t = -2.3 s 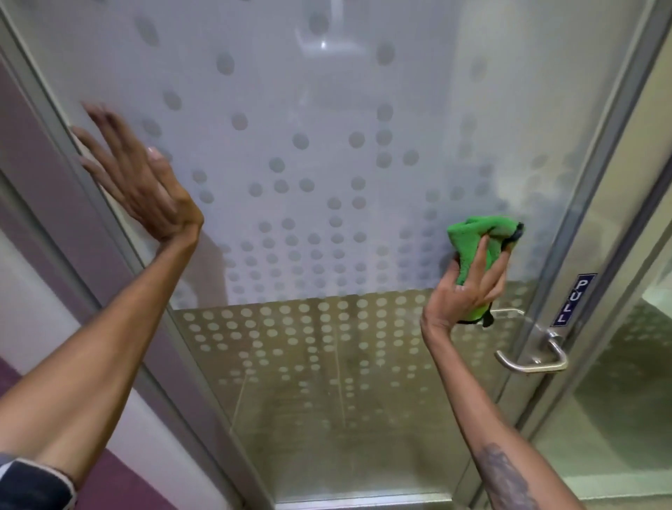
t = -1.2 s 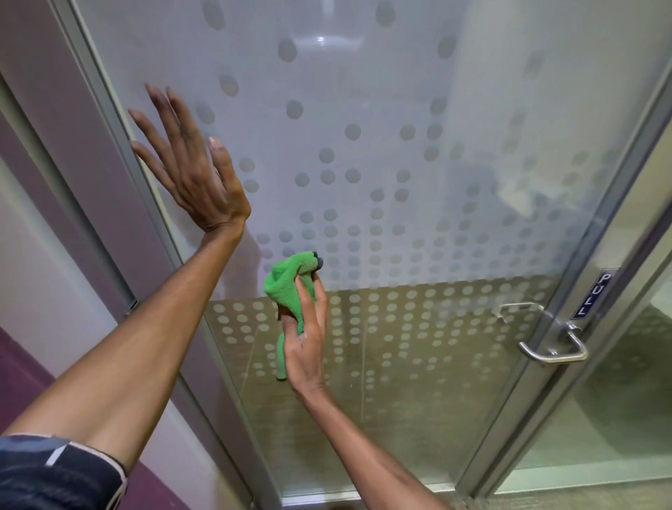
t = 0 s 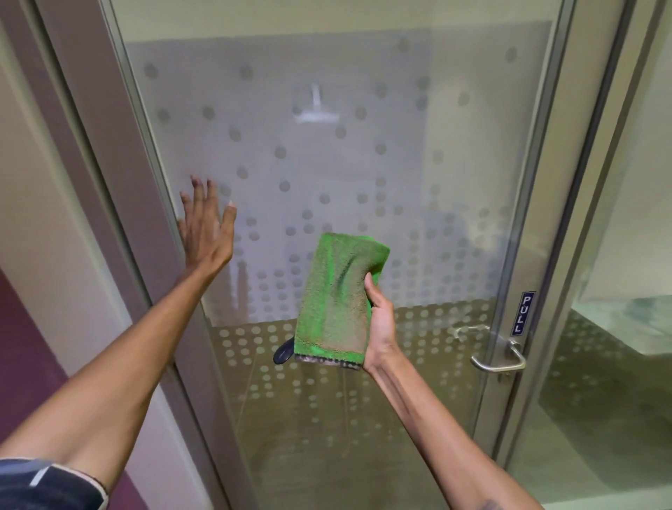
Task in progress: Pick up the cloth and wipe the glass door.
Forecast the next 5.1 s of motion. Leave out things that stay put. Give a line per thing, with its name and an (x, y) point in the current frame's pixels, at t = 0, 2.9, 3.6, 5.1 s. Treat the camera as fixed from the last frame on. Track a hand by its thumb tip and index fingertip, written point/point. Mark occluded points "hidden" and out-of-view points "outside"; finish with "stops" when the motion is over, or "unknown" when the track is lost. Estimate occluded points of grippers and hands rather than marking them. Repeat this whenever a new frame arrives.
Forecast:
green cleaning cloth: (338, 300) (336, 398) (330, 322) (350, 301)
left hand: (231, 206)/(208, 183) (258, 253)/(241, 226) (259, 253)/(243, 225) (261, 249)/(247, 227)
right hand: (360, 274)/(339, 271) (339, 390)/(342, 390) (334, 317)/(335, 319) (364, 287)/(365, 270)

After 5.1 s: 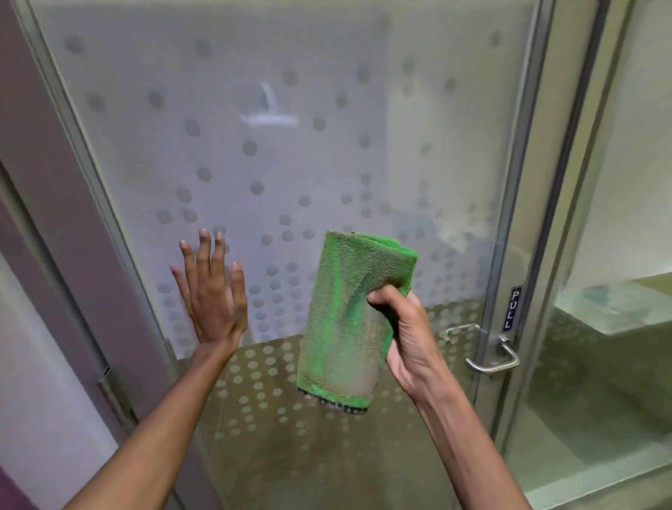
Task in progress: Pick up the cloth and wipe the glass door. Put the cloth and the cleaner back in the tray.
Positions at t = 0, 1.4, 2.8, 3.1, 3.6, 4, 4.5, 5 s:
green cleaning cloth: (352, 319) outside outside outside outside outside outside outside
left hand: (234, 263)/(215, 237) outside outside outside outside outside outside outside
right hand: (368, 300)/(366, 280) outside outside outside outside outside outside outside

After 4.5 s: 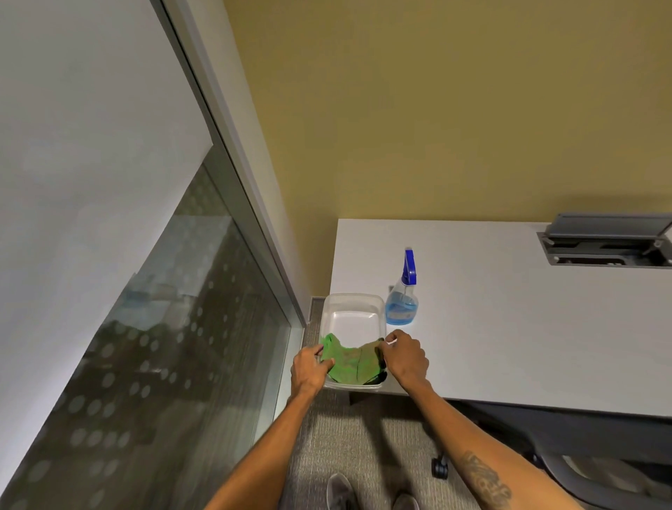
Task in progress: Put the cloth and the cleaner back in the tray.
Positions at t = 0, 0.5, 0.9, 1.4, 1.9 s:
blue glass cleaner spray bottle: (403, 294) (402, 296) (402, 282) (354, 296) (354, 308)
left hand: (333, 360)/(322, 346) (323, 360)/(319, 346) (322, 365)/(319, 349) (323, 373)/(318, 351) (315, 368)/(315, 345)
right hand: (383, 340)/(390, 341) (398, 284)/(414, 276) (399, 265)/(411, 262) (350, 279)/(361, 275) (344, 296)/(356, 289)

